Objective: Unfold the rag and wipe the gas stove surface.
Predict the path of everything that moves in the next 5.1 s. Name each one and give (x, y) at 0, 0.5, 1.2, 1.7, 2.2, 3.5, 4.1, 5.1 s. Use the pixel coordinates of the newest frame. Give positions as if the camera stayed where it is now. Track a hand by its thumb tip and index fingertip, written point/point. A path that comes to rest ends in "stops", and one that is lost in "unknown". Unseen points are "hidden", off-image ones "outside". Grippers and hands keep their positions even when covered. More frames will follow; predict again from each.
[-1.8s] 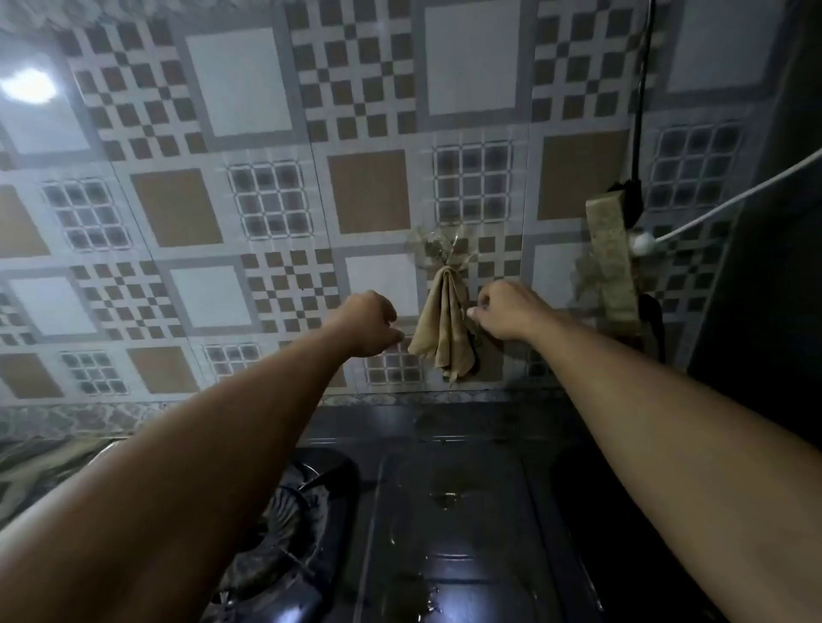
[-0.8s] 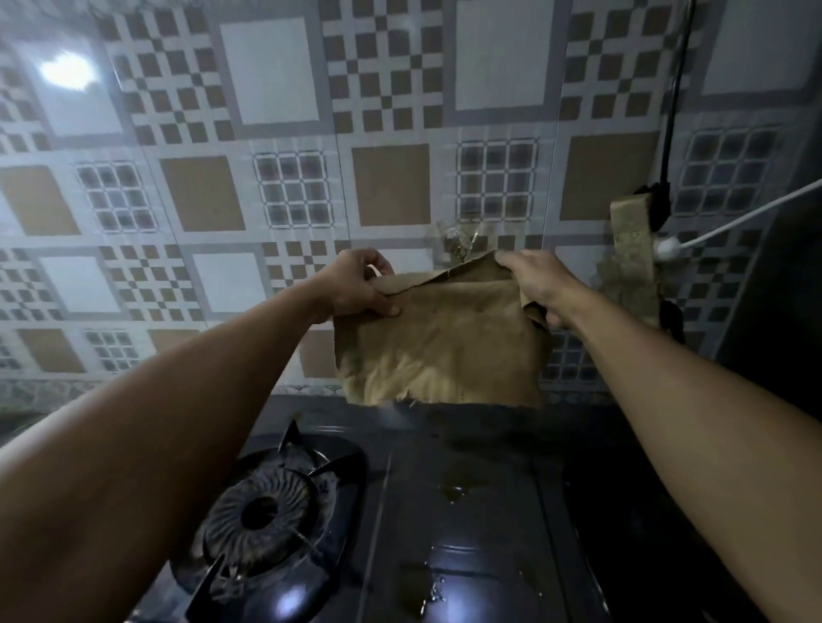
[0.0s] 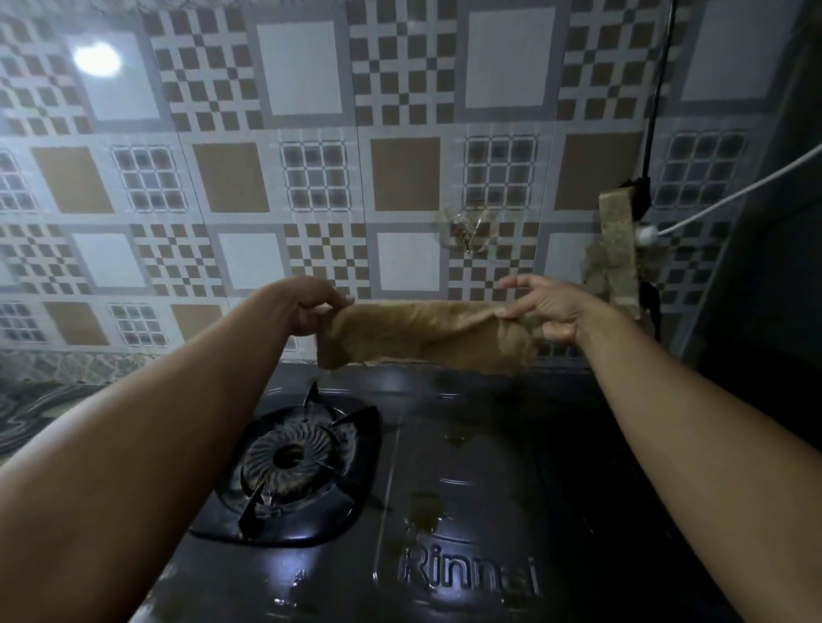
tan cloth rag: (426, 337) (425, 343) (429, 349) (431, 356) (432, 349) (425, 374) (338, 375) (311, 376)
left hand: (359, 300)/(355, 299) (379, 327)/(373, 318) (411, 307)/(400, 314) (377, 365)/(374, 346) (393, 338)/(387, 339) (284, 385)/(230, 374) (269, 408)/(244, 381) (270, 411)/(232, 369)
right hand: (497, 318)/(491, 292) (500, 325)/(495, 316) (473, 332)/(465, 334) (465, 347)/(477, 342) (469, 334)/(470, 335) (405, 386)/(403, 366) (335, 390)/(319, 373) (328, 385)/(308, 379)

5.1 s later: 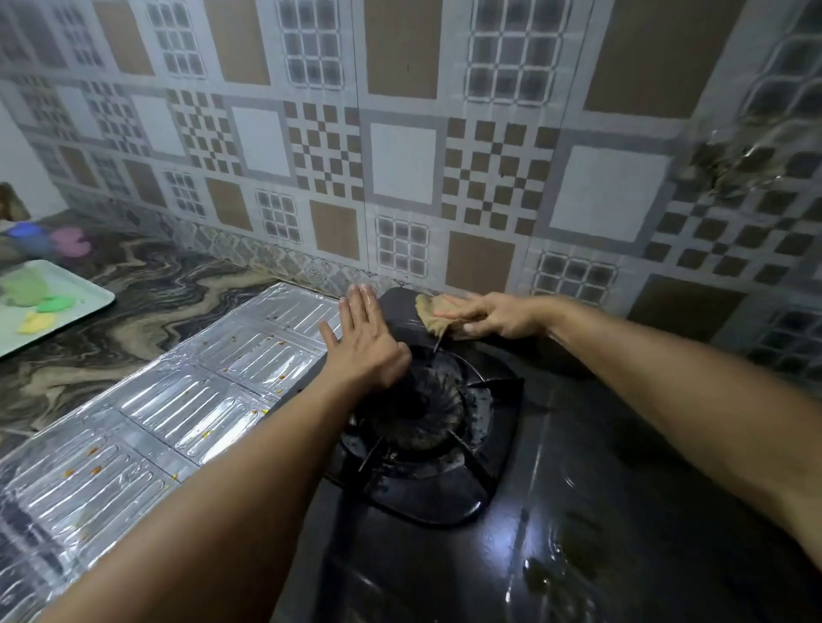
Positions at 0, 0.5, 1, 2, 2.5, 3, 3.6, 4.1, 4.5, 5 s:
tan cloth rag: (443, 315) (513, 330) (630, 369) (690, 372) (596, 373) (582, 397) (583, 435) (579, 532) (431, 618) (376, 582)
left hand: (396, 345)/(364, 287) (519, 348)/(480, 305) (554, 355)/(522, 312) (528, 343)/(505, 319) (510, 339)/(483, 311) (517, 360)/(462, 319) (497, 366)/(478, 352) (432, 342)/(401, 309) (330, 381)/(333, 350) (329, 378)/(345, 359)
right hand: (461, 330)/(438, 317) (509, 355)/(497, 327) (626, 382)/(601, 353) (670, 378)/(645, 347) (571, 387)/(547, 357) (552, 409)/(530, 376) (550, 449)/(529, 406) (532, 549)/(505, 479) outside/(366, 555) outside/(316, 539)

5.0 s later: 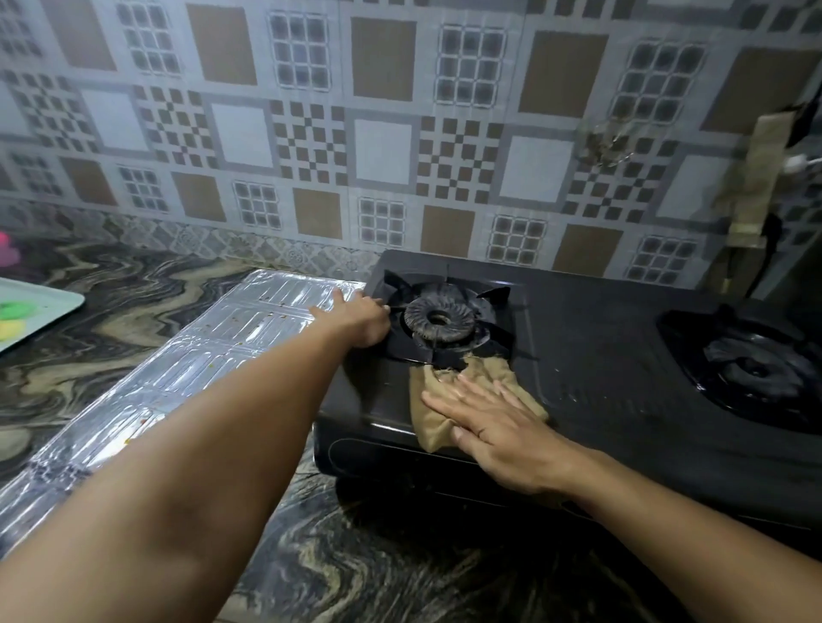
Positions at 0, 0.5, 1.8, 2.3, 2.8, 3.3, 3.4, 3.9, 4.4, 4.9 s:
tan cloth rag: (469, 396) (373, 379) (357, 307) (385, 268) (432, 262) (482, 269) (500, 272) (526, 332) (536, 348) (573, 311)
left hand: (379, 308)/(379, 300) (280, 417)/(308, 411) (331, 343)/(341, 360) (344, 338)/(335, 345) (393, 267)/(372, 262) (410, 283)/(397, 266) (410, 282)/(397, 266) (417, 281)/(392, 277) (514, 317)/(504, 298) (522, 295)/(509, 277)
right hand: (451, 424)/(421, 387) (351, 397)/(329, 362) (341, 296)/(337, 286) (381, 256)/(393, 258) (425, 271)/(414, 262) (473, 276)/(466, 264) (497, 281)/(491, 269) (527, 343)/(522, 336) (550, 363)/(540, 335) (570, 323)/(575, 301)

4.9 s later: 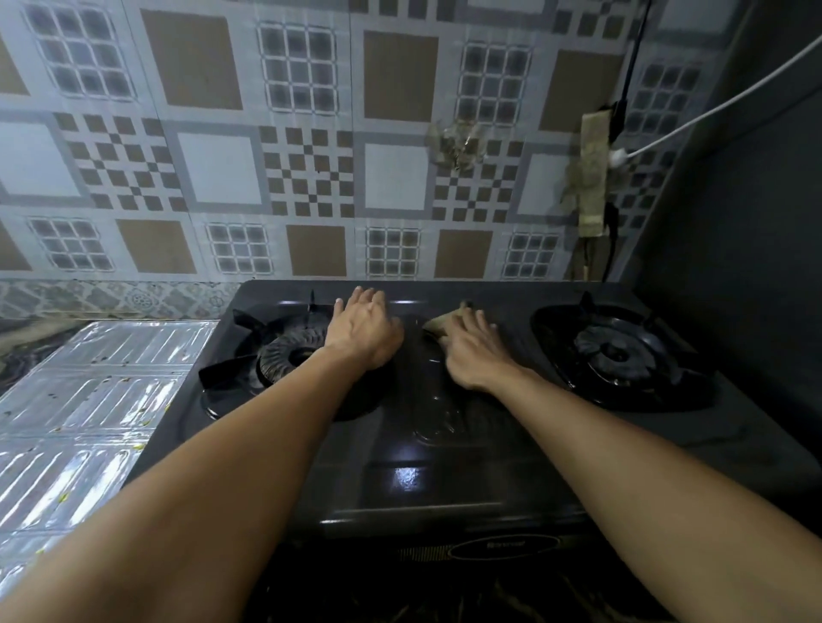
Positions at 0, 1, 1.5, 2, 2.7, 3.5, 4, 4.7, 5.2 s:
tan cloth rag: (448, 324) (445, 303) (495, 295) (554, 295) (578, 293) (640, 302) (678, 331) (744, 381) (745, 418)
left hand: (390, 316)/(378, 297) (378, 300)/(348, 282) (402, 300)/(378, 283) (499, 304)/(479, 284) (500, 300)/(482, 289) (501, 299)/(481, 288) (502, 299)/(480, 292) (630, 334)/(610, 304) (614, 377)/(610, 338)
right hand: (446, 338)/(450, 312) (432, 298)/(421, 292) (494, 306)/(481, 299) (541, 296)/(537, 287) (572, 298)/(560, 292) (633, 307)/(628, 298) (663, 322)/(660, 315) (758, 406)/(737, 381) (779, 439)/(733, 411)

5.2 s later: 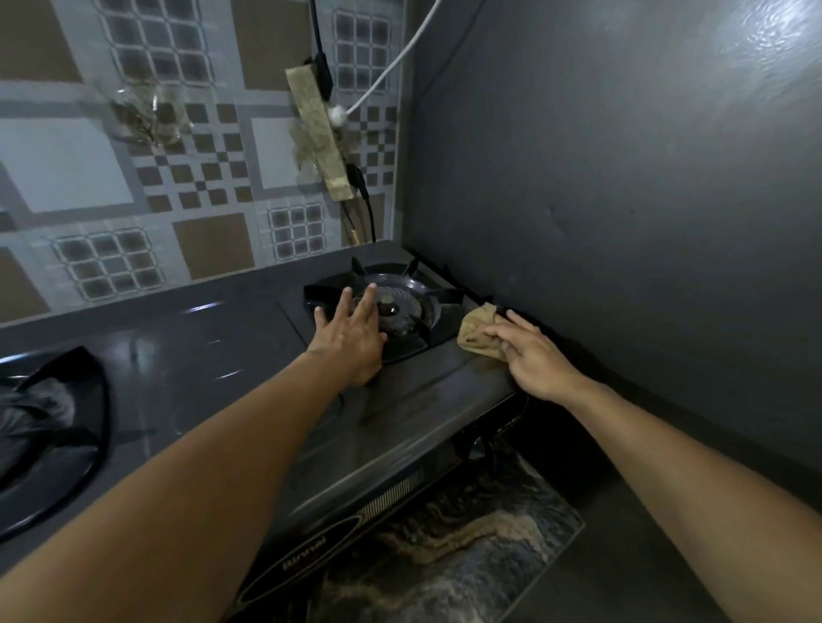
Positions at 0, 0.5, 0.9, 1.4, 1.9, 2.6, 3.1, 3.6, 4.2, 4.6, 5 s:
tan cloth rag: (484, 333) (440, 354) (453, 345) (409, 368) (275, 360) (189, 379) (195, 305) (238, 384) (310, 411) (265, 454) (444, 359)
left hand: (383, 334)/(374, 298) (382, 329)/(374, 294) (364, 319)/(351, 292) (261, 338)/(260, 330) (110, 372)/(91, 351) (99, 374)/(69, 344) (82, 390)/(51, 339) (77, 394)/(51, 340) (76, 396)/(54, 342) (109, 370)/(79, 329) (328, 372)/(321, 337)
right hand: (506, 341)/(477, 329) (457, 374)/(427, 343) (474, 368)/(451, 335) (414, 386)/(394, 357) (285, 383)/(274, 359) (217, 386)/(182, 368) (210, 313)/(191, 296) (271, 391)/(230, 378) (345, 423)/(305, 408) (277, 482)/(250, 462) (448, 381)/(441, 367)

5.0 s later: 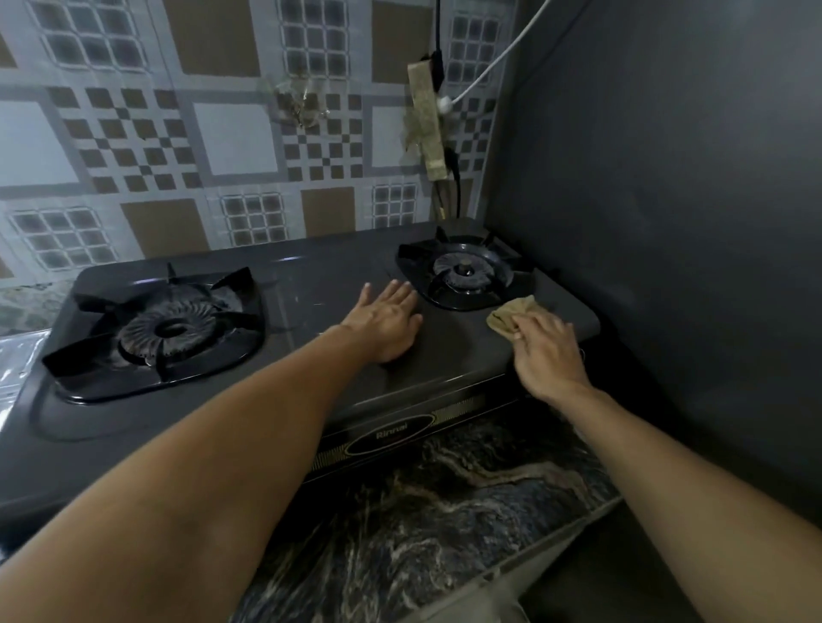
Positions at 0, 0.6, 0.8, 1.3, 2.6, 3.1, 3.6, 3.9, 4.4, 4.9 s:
tan cloth rag: (516, 317) (558, 298) (529, 318) (297, 387) (16, 449) outside (177, 459) (339, 393) (488, 343) (589, 341)
left hand: (419, 313)/(414, 287) (422, 318)/(419, 293) (422, 313)/(419, 294) (232, 290)/(234, 295) outside outside (9, 428)/(4, 387) (190, 400)/(167, 364) (363, 400)/(353, 359) (375, 405)/(369, 368)
right hand: (518, 334)/(512, 325) (564, 308)/(559, 294) (536, 334)/(529, 321) (289, 416)/(294, 404) outside outside (233, 498)/(174, 491) (371, 420)/(342, 403) (502, 360)/(487, 336) (595, 346)/(588, 314)

